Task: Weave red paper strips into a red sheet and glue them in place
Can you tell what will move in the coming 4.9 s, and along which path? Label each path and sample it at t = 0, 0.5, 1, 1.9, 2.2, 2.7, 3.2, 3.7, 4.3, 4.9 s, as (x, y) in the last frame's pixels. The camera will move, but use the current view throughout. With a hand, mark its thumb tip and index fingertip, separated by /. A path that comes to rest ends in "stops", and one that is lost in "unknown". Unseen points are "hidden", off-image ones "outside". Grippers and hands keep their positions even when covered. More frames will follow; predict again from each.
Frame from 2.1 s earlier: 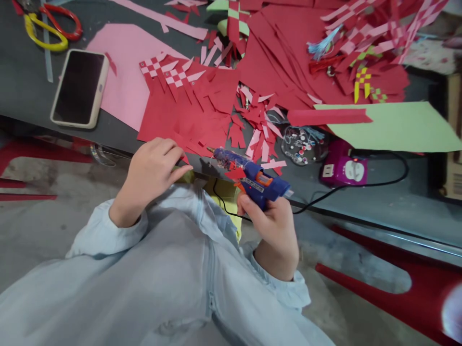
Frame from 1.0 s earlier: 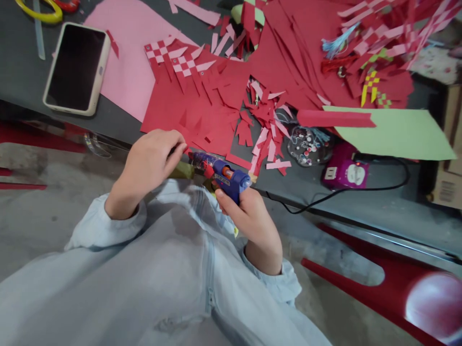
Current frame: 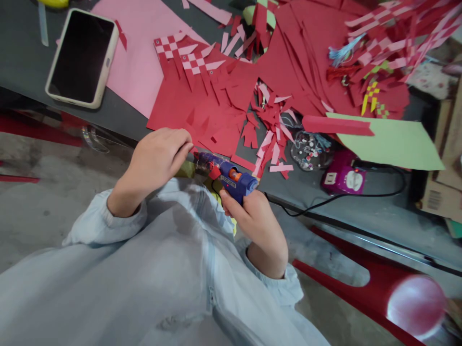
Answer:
blue hot glue gun: (230, 175) (228, 175) (228, 173) (233, 175) (275, 174) (273, 172) (276, 171) (282, 172) (284, 173) (279, 175)
small red paper strip: (193, 151) (192, 151) (192, 151) (194, 151) (196, 153) (195, 153) (194, 152) (206, 143) (207, 141) hidden
left hand: (190, 146)/(189, 150) (191, 146)/(189, 151) (190, 147)/(189, 151) (190, 147)/(189, 151) (193, 154)/(192, 152) (185, 163)/(193, 156) (183, 164)/(194, 161) (201, 148)/(200, 143) (214, 147)/(200, 135) (208, 136)/(204, 130)
right hand: (219, 192)/(229, 207) (218, 191)/(228, 207) (218, 188)/(228, 205) (223, 192)/(228, 204) (252, 188)/(247, 194) (251, 186)/(254, 206) (255, 185)/(252, 195) (258, 186)/(257, 196) (262, 188)/(266, 206) (259, 188)/(257, 196)

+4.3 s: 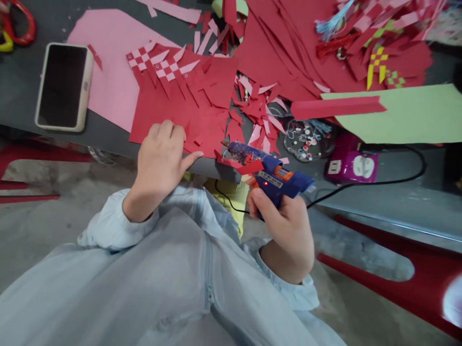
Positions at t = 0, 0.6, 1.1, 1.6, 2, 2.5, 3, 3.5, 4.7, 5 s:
blue hot glue gun: (270, 173) (267, 174) (259, 174) (228, 169) (229, 171) (230, 171) (228, 168) (234, 171) stops
left hand: (200, 153)/(185, 142) (190, 143)/(187, 136) (189, 151)/(184, 142) (180, 139)/(181, 139) (175, 141)/(178, 142) stops
right hand: (249, 190)/(255, 209) (247, 190)/(248, 198) (241, 189)/(243, 196) (218, 185)/(221, 198) (216, 184)/(230, 205) (219, 185)/(232, 205) (216, 183)/(231, 202) (222, 187)/(236, 208) (220, 184)/(233, 206) (223, 185)/(237, 206)

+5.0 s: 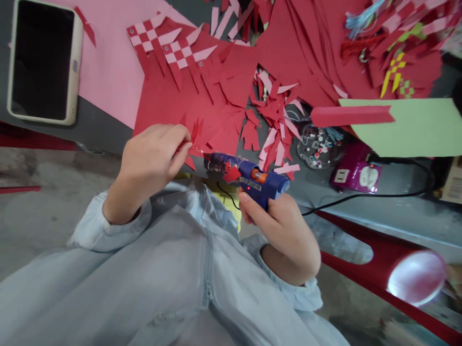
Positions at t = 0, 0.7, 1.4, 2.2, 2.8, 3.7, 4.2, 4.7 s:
blue hot glue gun: (250, 179) (297, 180) (290, 179) (282, 179) (279, 180) (276, 180) stops
left hand: (187, 145)/(187, 143) (195, 158)/(192, 143) (195, 166)/(196, 151) (196, 181)/(205, 157) (197, 180)/(204, 153) (199, 177)/(205, 151) stops
right hand: (238, 194)/(251, 215) (270, 193)/(266, 205) (267, 195)/(266, 208) (261, 194)/(256, 203) (259, 195)/(256, 205) (257, 197)/(260, 212) (256, 198)/(255, 201) (255, 198)/(254, 199)

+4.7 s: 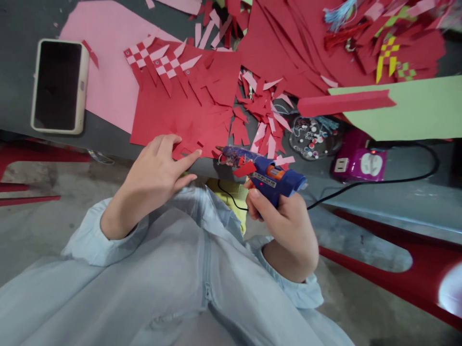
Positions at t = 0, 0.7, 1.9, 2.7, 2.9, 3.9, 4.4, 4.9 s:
blue hot glue gun: (263, 174) (262, 175) (263, 179) (263, 180) (262, 180) (263, 181) (267, 182) (268, 182)
left hand: (193, 174)/(197, 152) (189, 179)/(189, 148) (181, 187)/(191, 166) (184, 186)/(188, 155) (184, 186)/(191, 164) (185, 181)/(191, 168) (191, 166)/(190, 166) (190, 167)/(189, 165)
right hand: (246, 191)/(247, 193) (246, 193)/(247, 195) (247, 197)/(249, 206) (247, 198)/(249, 206) (247, 198)/(250, 208) (247, 199)/(248, 205) (250, 199)/(256, 211) (252, 199)/(260, 218)

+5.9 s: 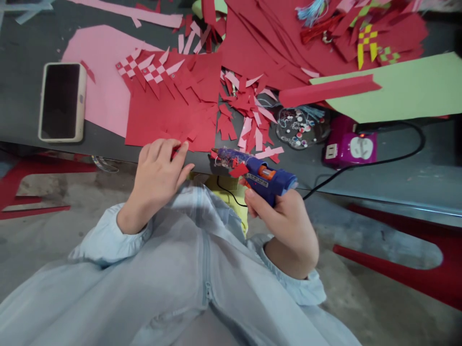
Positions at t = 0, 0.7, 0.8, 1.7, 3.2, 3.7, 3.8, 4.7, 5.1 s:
blue hot glue gun: (256, 174) (253, 176) (254, 177) (253, 180) (250, 181) (247, 182) (244, 183) (217, 177) (217, 176)
short tapered red paper strip: (175, 152) (175, 155) (175, 155) (174, 157) (184, 159) (184, 158) (183, 157) stops
left hand: (191, 166)/(189, 145) (192, 180)/(192, 148) (194, 186)/(198, 154) (176, 149)/(161, 126) (191, 167)/(181, 155) (184, 157)/(181, 159) (183, 155)/(179, 158) (177, 148)/(178, 152) (176, 148)/(176, 153)
right hand: (243, 191)/(246, 200) (241, 194)/(250, 206) (241, 194)/(247, 205) (242, 197)/(254, 212) (239, 198)/(251, 213) (236, 200)/(249, 215) (233, 200)/(246, 214) (210, 193)/(221, 204) (209, 191)/(224, 206)

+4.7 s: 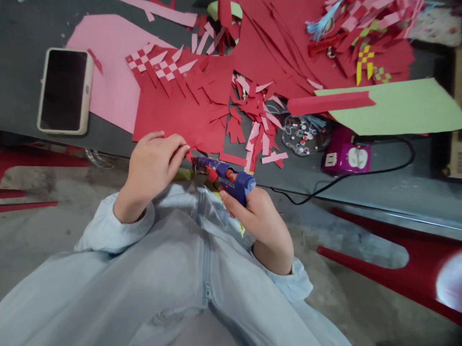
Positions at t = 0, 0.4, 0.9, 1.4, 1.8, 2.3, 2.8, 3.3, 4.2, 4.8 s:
blue hot glue gun: (227, 178) (227, 178) (228, 179) (228, 179) (224, 171) (224, 171) (229, 170) (233, 172) (270, 175) (264, 177)
left hand: (188, 147)/(186, 151) (187, 147)/(185, 152) (186, 148)/(184, 153) (187, 148)/(185, 153) (186, 148)/(183, 152) (186, 148)/(183, 152) (185, 148)/(182, 152) (186, 149)/(182, 152) (188, 163)/(189, 156) (187, 170)/(192, 162)
right hand: (219, 194)/(228, 205) (219, 192)/(232, 207) (219, 193)/(234, 210) (221, 193)/(235, 209) (217, 187)/(228, 200) (216, 187)/(228, 199) (221, 188)/(233, 200) (223, 189)/(237, 205) (250, 193)/(259, 217) (249, 194)/(252, 208)

